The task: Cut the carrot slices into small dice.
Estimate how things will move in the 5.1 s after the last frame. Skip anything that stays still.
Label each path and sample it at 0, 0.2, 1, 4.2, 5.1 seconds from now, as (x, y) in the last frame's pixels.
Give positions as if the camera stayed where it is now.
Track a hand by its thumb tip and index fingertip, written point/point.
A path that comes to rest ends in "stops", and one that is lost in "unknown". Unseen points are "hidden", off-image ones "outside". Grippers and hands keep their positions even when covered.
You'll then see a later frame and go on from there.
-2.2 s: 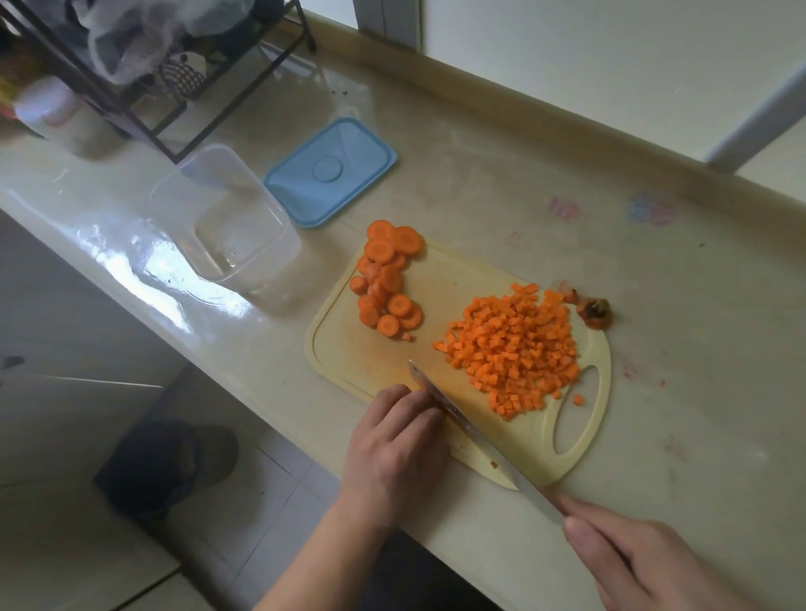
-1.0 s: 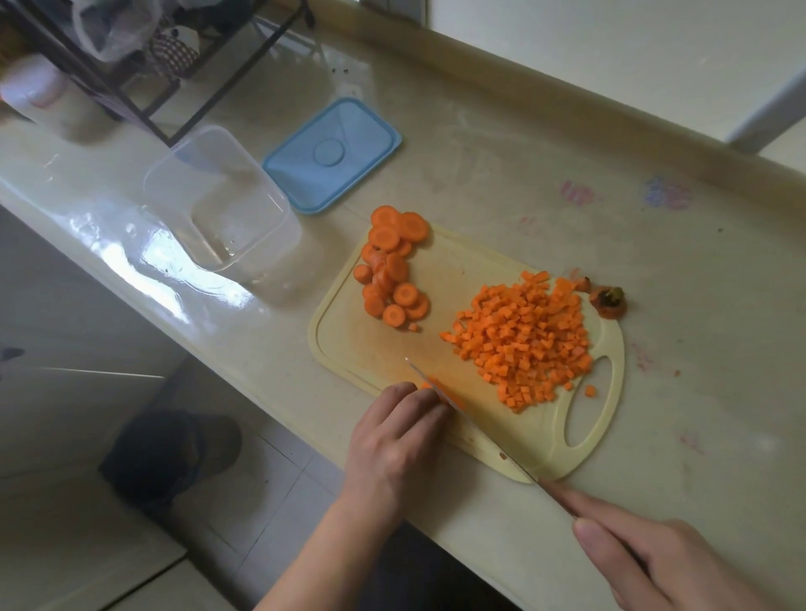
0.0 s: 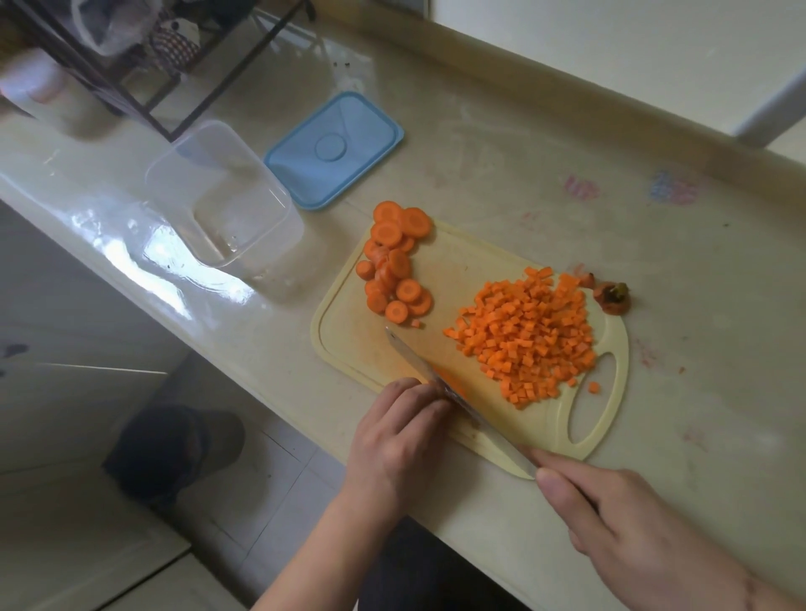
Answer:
steel cleaver: (479, 420) (488, 429) (470, 425) hidden (542, 427)
small stack of carrot slices: (442, 389) (439, 394) (446, 391) hidden (468, 388)
right hand: (545, 461)/(499, 435) (555, 495)/(503, 446) (536, 487)/(493, 456) unknown

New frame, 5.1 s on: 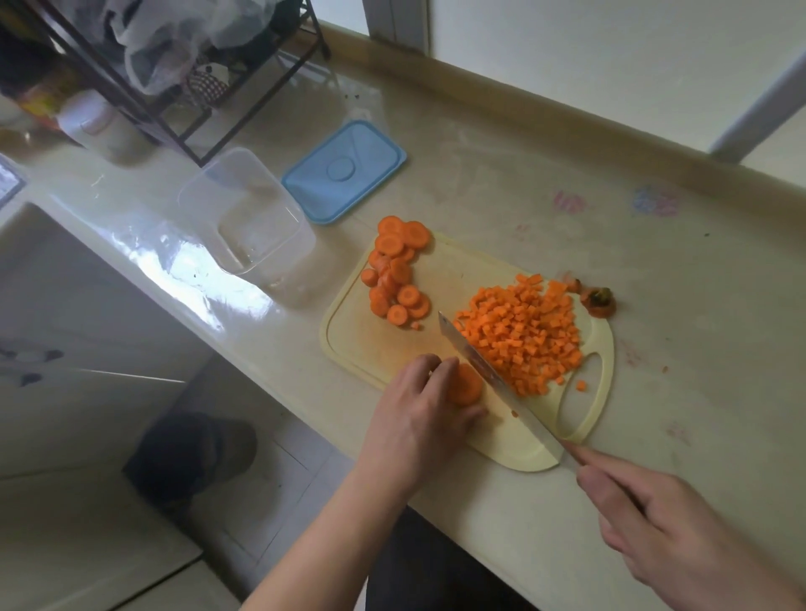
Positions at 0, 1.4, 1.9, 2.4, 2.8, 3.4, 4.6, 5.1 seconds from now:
steel cleaver: (520, 409) (508, 413) (522, 433) (522, 418) (506, 434) (480, 447) (539, 422) (522, 415)
left hand: (479, 401)/(451, 361) (469, 396)/(471, 388) (461, 402)/(463, 391) (453, 403)/(452, 397) (462, 401)/(460, 395) (378, 379)/(389, 367) (499, 331)/(489, 332) (424, 221)/(433, 201)
right hand: (598, 486)/(550, 430) (564, 474)/(523, 455) (594, 505)/(538, 459) (590, 472)/(556, 490) (565, 486)/(518, 453) (540, 495)/(502, 470) (585, 471)/(572, 458) unknown

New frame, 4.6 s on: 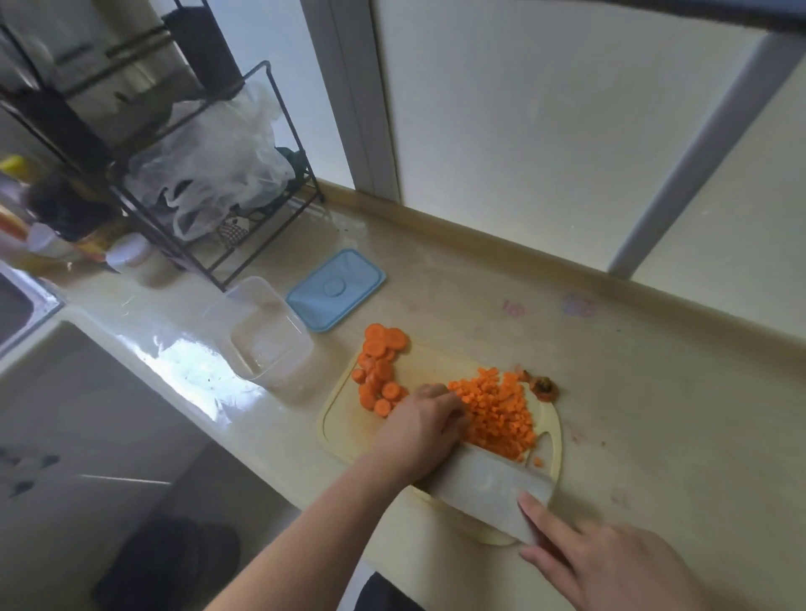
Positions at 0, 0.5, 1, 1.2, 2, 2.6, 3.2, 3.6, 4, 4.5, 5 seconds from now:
steel cleaver: (495, 494) (482, 489) (470, 484) (450, 511) (452, 493) (448, 489) (450, 503) (445, 498) (426, 489) (442, 507) (429, 493)
small stack of carrot slices: (397, 339) (398, 339) (387, 419) (377, 453) (421, 467) hidden hidden (414, 469) (413, 468) (411, 464) (410, 472)
left hand: (463, 417)/(457, 419) (401, 329)/(407, 312) (386, 421)/(392, 411) (376, 459)/(382, 444) (421, 480)/(419, 469) (420, 478)/(423, 468) (419, 477)/(418, 470) (413, 480)/(413, 476) (414, 478)/(415, 475) (413, 482)/(411, 481) (409, 481)/(407, 484)

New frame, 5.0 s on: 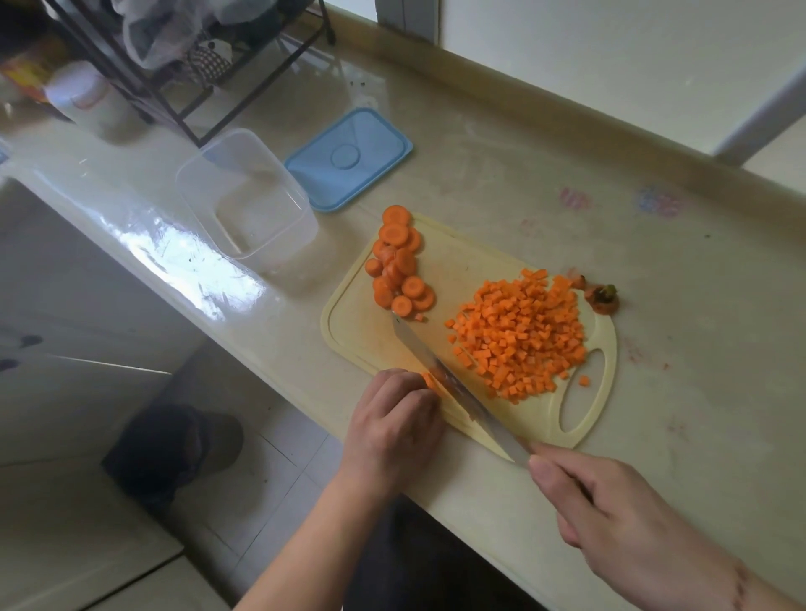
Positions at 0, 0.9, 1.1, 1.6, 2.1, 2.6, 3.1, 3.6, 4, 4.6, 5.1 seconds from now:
steel cleaver: (472, 408) (470, 411) (453, 396) (502, 449) (492, 464) (507, 482) (568, 492) (545, 453) (547, 440) (548, 439) (496, 410)
small stack of carrot slices: (433, 382) (435, 370) (434, 371) (458, 395) (444, 399) (439, 354) (445, 369) (444, 380) (443, 382) (446, 381) (446, 375)
left hand: (431, 391)/(428, 394) (423, 387)/(430, 392) (424, 387)/(431, 394) (352, 348)/(366, 338) (444, 408)/(447, 389) (431, 354)/(427, 331) (430, 389)/(450, 354) (445, 394)/(439, 378) (429, 363)/(437, 361) (439, 400)/(446, 363) (457, 380)/(453, 373)
right hand: (534, 455)/(516, 487) (529, 460)/(488, 429) (511, 444)/(474, 436) (584, 517)/(545, 454) (552, 528)/(543, 475) (568, 569)/(559, 523) outside/(648, 526) (631, 570)/(617, 510) (618, 569)/(589, 489) (583, 541)/(570, 495) (538, 469)/(517, 444)

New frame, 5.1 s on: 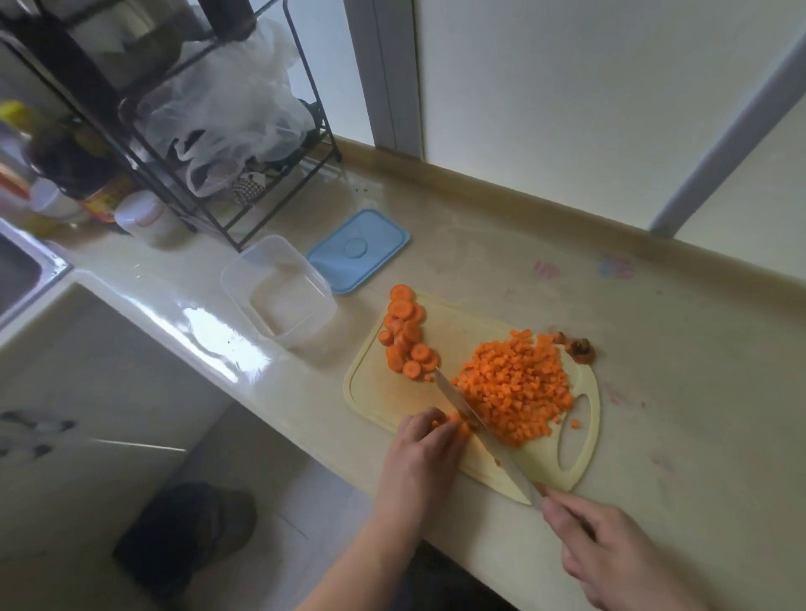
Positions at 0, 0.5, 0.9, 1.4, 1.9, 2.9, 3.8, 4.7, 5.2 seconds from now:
steel cleaver: (499, 454) (500, 436) (500, 433) (506, 439) (508, 429) (503, 453) (492, 459) (521, 411) (525, 424)
small stack of carrot slices: (455, 427) (465, 429) (465, 429) (466, 426) (468, 424) (471, 431) (469, 436) (490, 426) (479, 430)
left hand: (464, 431)/(461, 425) (469, 440)/(465, 426) (478, 444)/(452, 417) (468, 442)/(467, 429) (464, 441)/(461, 433) (459, 438)/(459, 434) (450, 446)/(450, 437) (467, 403)/(471, 405) (430, 385)/(447, 384)
right hand: (539, 501)/(519, 482) (553, 477)/(516, 452) (554, 472)/(524, 443) (589, 488)/(540, 469) (560, 468)/(531, 445) (571, 503)/(523, 472) (549, 502)/(514, 473) (582, 465)/(548, 433) (560, 470)/(549, 452)

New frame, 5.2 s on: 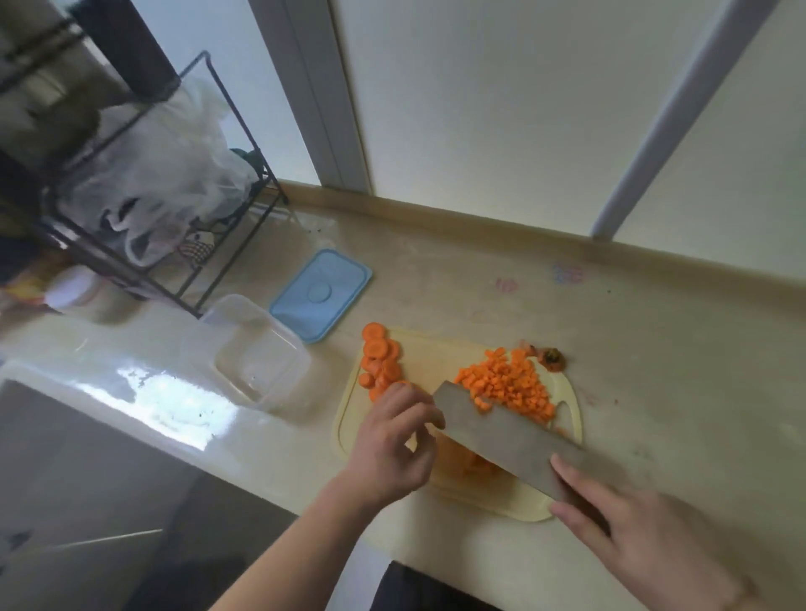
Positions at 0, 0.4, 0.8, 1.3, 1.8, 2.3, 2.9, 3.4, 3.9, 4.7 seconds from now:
steel cleaver: (519, 448) (509, 472) (515, 476) (503, 470) (475, 445) (482, 431) (465, 475) (467, 465) (461, 469) (458, 464)
small stack of carrot slices: hidden hidden hidden hidden (363, 402) (402, 412) (391, 444) (421, 449) (433, 439) (434, 445)
left hand: (421, 425)/(437, 423) (480, 396)/(465, 399) (407, 412)/(416, 400) (413, 397)/(410, 400) (351, 404)/(361, 391) (414, 431)/(415, 418) (399, 442)/(395, 433) (424, 457)/(420, 450) (431, 452)/(432, 441) (428, 449)/(427, 443)
right hand: (560, 493)/(545, 470) (531, 509)/(537, 494) (553, 539)/(550, 524) (589, 590)/(554, 465) (507, 527)/(521, 486) (525, 511)/(521, 472) (517, 517)/(517, 552) (506, 527)/(487, 512) (485, 538)/(470, 507) (481, 522)/(461, 491)

